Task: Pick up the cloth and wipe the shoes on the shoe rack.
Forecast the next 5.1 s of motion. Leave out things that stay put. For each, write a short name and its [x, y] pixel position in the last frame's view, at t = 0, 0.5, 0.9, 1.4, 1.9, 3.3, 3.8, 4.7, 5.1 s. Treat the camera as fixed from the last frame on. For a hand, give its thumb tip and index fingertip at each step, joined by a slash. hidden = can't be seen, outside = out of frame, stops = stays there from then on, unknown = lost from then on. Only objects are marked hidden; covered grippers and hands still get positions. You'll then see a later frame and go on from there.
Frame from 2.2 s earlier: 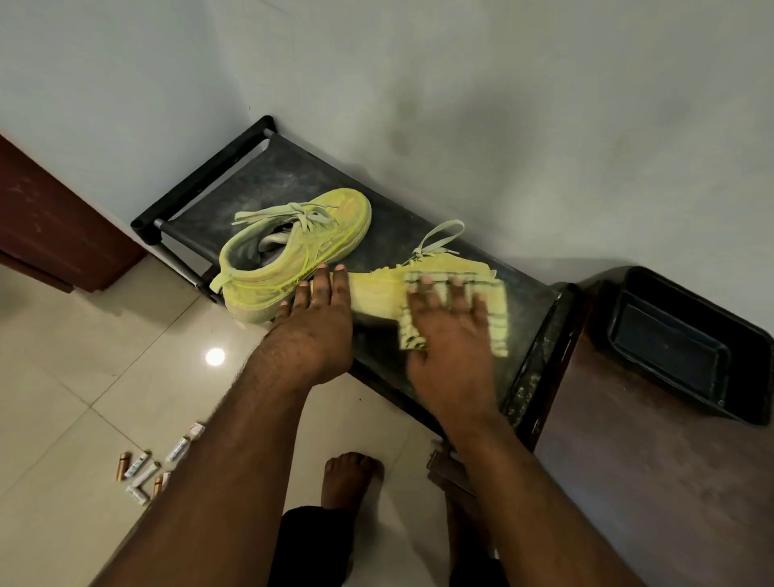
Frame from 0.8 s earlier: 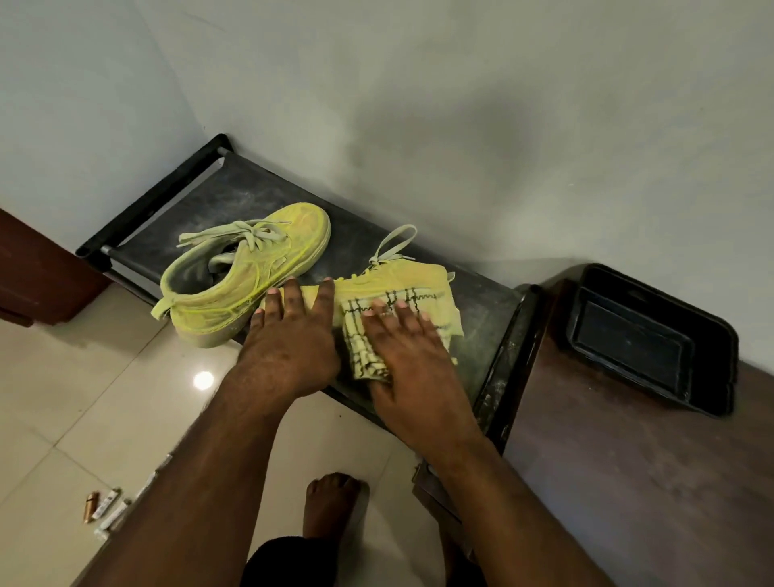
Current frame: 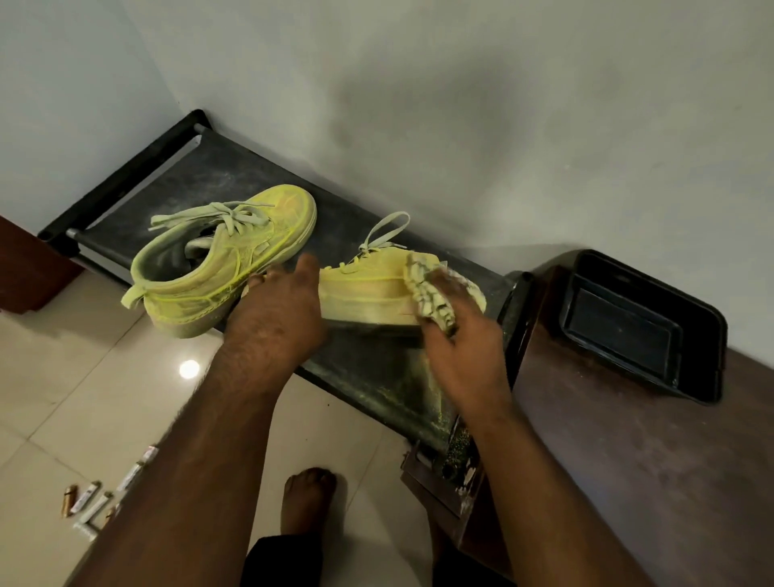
yellow sneaker: [373, 290] [370, 300] [465, 431] [431, 439] [452, 432] [458, 408] [454, 418] stops
yellow checked cloth: [438, 294] [449, 307] [578, 442] [532, 439] [557, 438] [551, 371] [491, 363] [499, 352] [515, 367]
left hand: [326, 338]/[313, 268] [307, 346]/[295, 299] [370, 466]/[369, 414] [384, 467]/[394, 409] [427, 472]/[452, 334] [440, 506]/[444, 359] [436, 487]/[445, 354] [418, 460]/[444, 350] [415, 462]/[445, 348]
right hand: [422, 313]/[433, 269] [427, 342]/[438, 279] [547, 490]/[558, 403] [488, 490]/[500, 390] [519, 489]/[535, 390] [549, 404]/[546, 346] [500, 381]/[469, 336] [504, 363]/[481, 352] [527, 384]/[484, 359]

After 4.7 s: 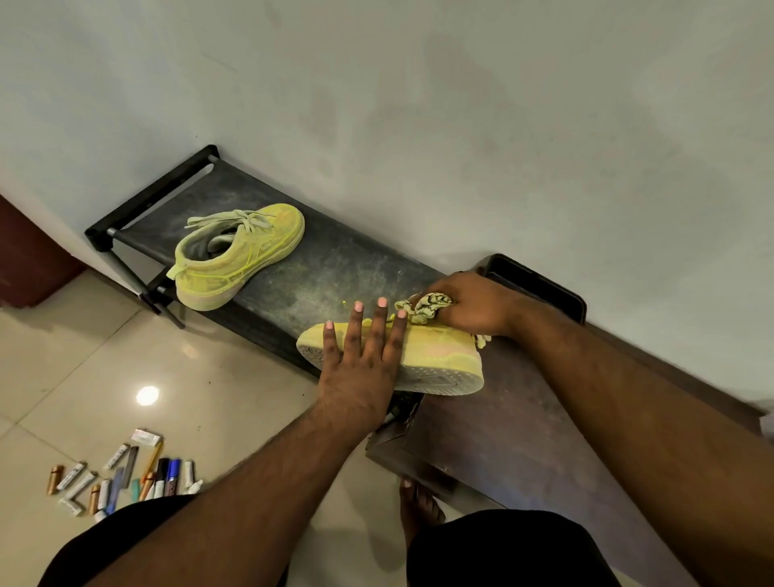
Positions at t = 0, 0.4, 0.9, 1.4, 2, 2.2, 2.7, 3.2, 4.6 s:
yellow sneaker: [399, 356] [400, 354] [404, 349] [400, 346] [399, 345] [400, 345] [403, 343] [411, 331] [402, 333]
yellow checked cloth: [429, 309] [438, 315] [455, 328] [474, 338] [478, 367] [474, 348] [460, 342] [507, 352] [440, 362]
left hand: [376, 386]/[393, 305] [374, 388]/[394, 304] [376, 387]/[395, 305] [376, 398]/[397, 306] [383, 400]/[397, 302] [394, 401]/[401, 301] [399, 391]/[403, 303] [416, 375]/[405, 291] [432, 373]/[414, 269]
right hand: [431, 314]/[419, 310] [444, 324]/[419, 312] [456, 340]/[436, 315] [464, 331]/[455, 306] [473, 366]/[463, 332] [473, 350]/[467, 312] [452, 360]/[448, 316] [501, 334]/[493, 329] [443, 384]/[422, 334]

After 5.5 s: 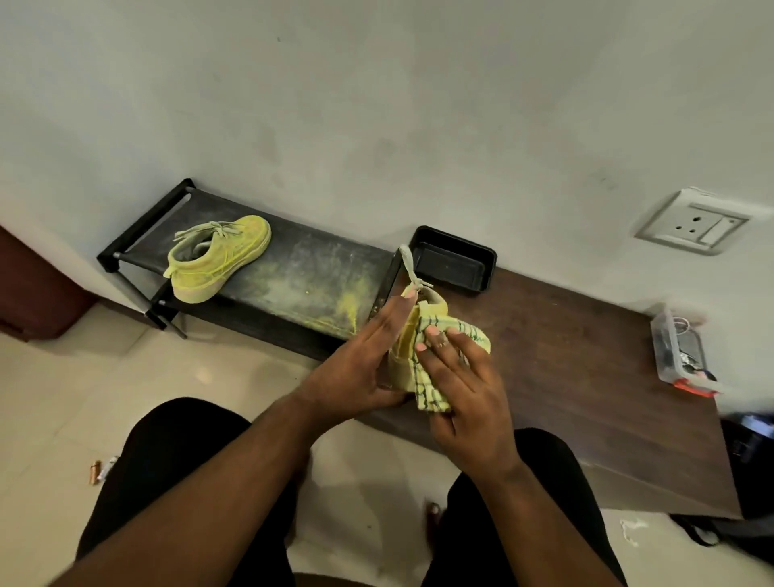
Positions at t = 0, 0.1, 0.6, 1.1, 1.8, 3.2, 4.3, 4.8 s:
yellow sneaker: [411, 332] [413, 324] [412, 325] [407, 337] [412, 335] [412, 337] [412, 339] [441, 341]
yellow checked cloth: [445, 356] [438, 355] [429, 394] [424, 408] [449, 392] [473, 394] [498, 371] [489, 379]
left hand: [414, 383]/[411, 288] [409, 378]/[413, 297] [388, 399]/[407, 339] [417, 382]/[422, 367] [383, 395]/[438, 358] [422, 372]/[464, 340] [425, 375]/[462, 353] [455, 410]/[448, 387]
right hand: [436, 387]/[421, 338] [433, 387]/[417, 341] [443, 405]/[432, 370] [407, 423]/[433, 386] [445, 410]/[474, 369] [479, 386]/[476, 374] [499, 365]/[481, 357] [484, 376]/[478, 373]

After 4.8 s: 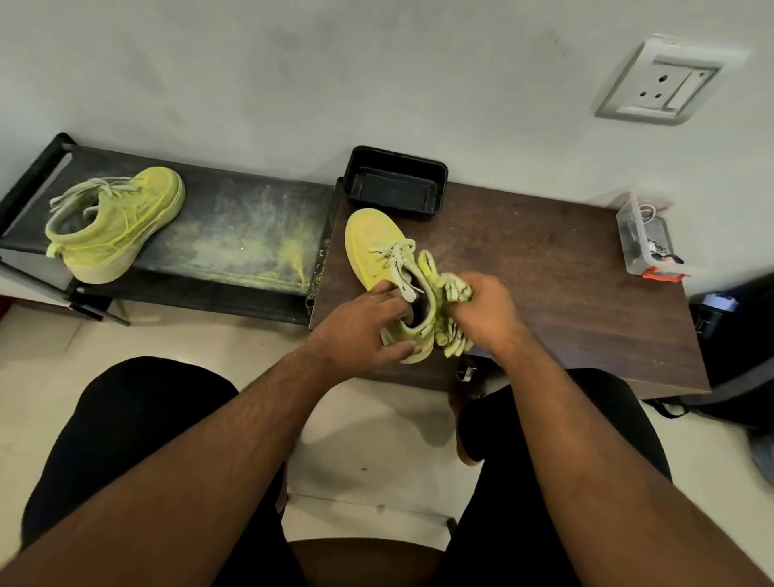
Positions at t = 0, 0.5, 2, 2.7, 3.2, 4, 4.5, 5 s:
yellow sneaker: [389, 274] [383, 282] [377, 283] [373, 283] [367, 292] [373, 287] [375, 283] [372, 289]
yellow checked cloth: [450, 305] [420, 300] [399, 314] [413, 247] [377, 244] [342, 271] [351, 259] [372, 245]
left hand: [416, 346]/[406, 322] [380, 343]/[375, 331] [356, 334]/[371, 325] [363, 335]/[370, 322] [398, 393]/[362, 299] [376, 379]/[362, 296] [376, 373]/[362, 295] [365, 353]/[363, 294]
right hand: [444, 303]/[437, 301] [432, 322]/[415, 278] [406, 310]/[399, 303] [430, 259]/[405, 226] [401, 265]/[362, 247] [355, 253]/[333, 280] [350, 242]/[340, 260] [402, 256]/[361, 250]

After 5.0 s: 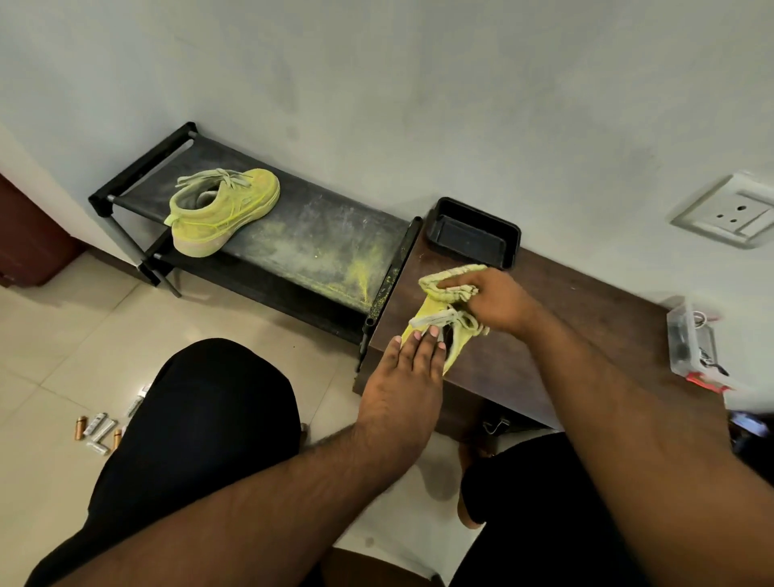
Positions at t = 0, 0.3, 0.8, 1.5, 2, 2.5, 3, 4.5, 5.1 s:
yellow sneaker: [440, 324] [445, 318] [388, 300] [310, 212] [305, 215] [302, 225] stops
yellow sneaker: [223, 209] [223, 209] [223, 209] [223, 209] [223, 209] [227, 198] [210, 199] [460, 313] [472, 301]
yellow checked cloth: [451, 286] [461, 373] [439, 371] [354, 277] [338, 273] [326, 271] [373, 269] [494, 334] [465, 347]
left hand: [428, 382]/[440, 327] [428, 374]/[440, 333] [363, 300]/[365, 293] [273, 231]/[281, 230] [288, 246]/[291, 224] [209, 214]/[209, 209] [170, 180]/[181, 178] [416, 365]/[437, 289] [411, 346]/[450, 294]
right hand: [477, 301]/[439, 287] [447, 387]/[433, 376] [449, 373]/[445, 352] [358, 256]/[343, 255] [338, 259]/[328, 244] [326, 261]/[310, 239] [381, 269]/[360, 237] [498, 358]/[511, 307] [443, 372]/[467, 319]

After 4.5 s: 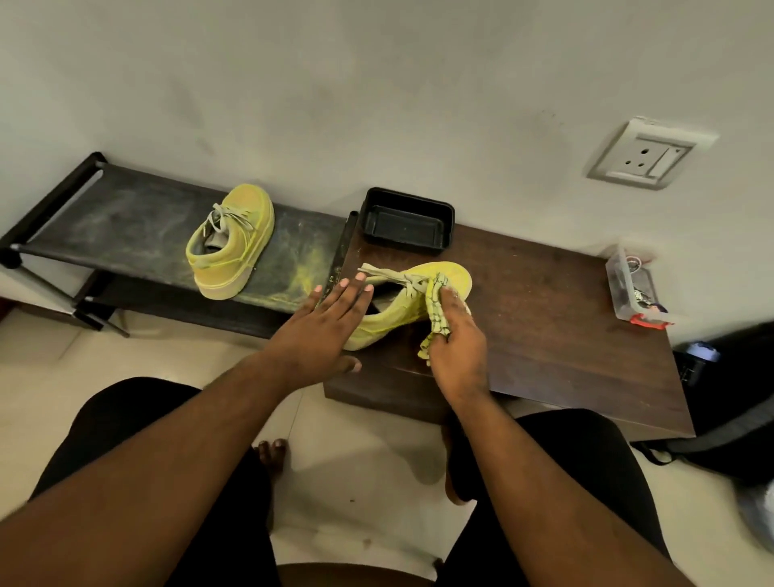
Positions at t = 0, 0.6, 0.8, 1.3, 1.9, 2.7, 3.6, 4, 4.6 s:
yellow sneaker: [402, 300] [412, 286] [413, 287] [410, 292] [410, 303] [411, 319] stops
yellow checked cloth: [435, 315] [408, 333] [422, 324] [417, 342] [390, 375] [391, 396] [415, 388] [403, 392] [399, 399]
left hand: [363, 361]/[368, 282] [355, 344]/[383, 284] [348, 346]/[384, 286] [344, 354]/[387, 304] [358, 380]/[403, 347] [346, 410]/[399, 354] [336, 399]/[397, 355] [341, 404]/[394, 355] [353, 407]/[395, 354]
right hand: [442, 338]/[447, 286] [392, 362]/[405, 306] [402, 340]/[425, 294] [382, 350]/[413, 309] [402, 365]/[425, 340] [413, 374]/[403, 360] [427, 363]/[422, 356] [400, 391]/[405, 378] [403, 392]/[400, 385]

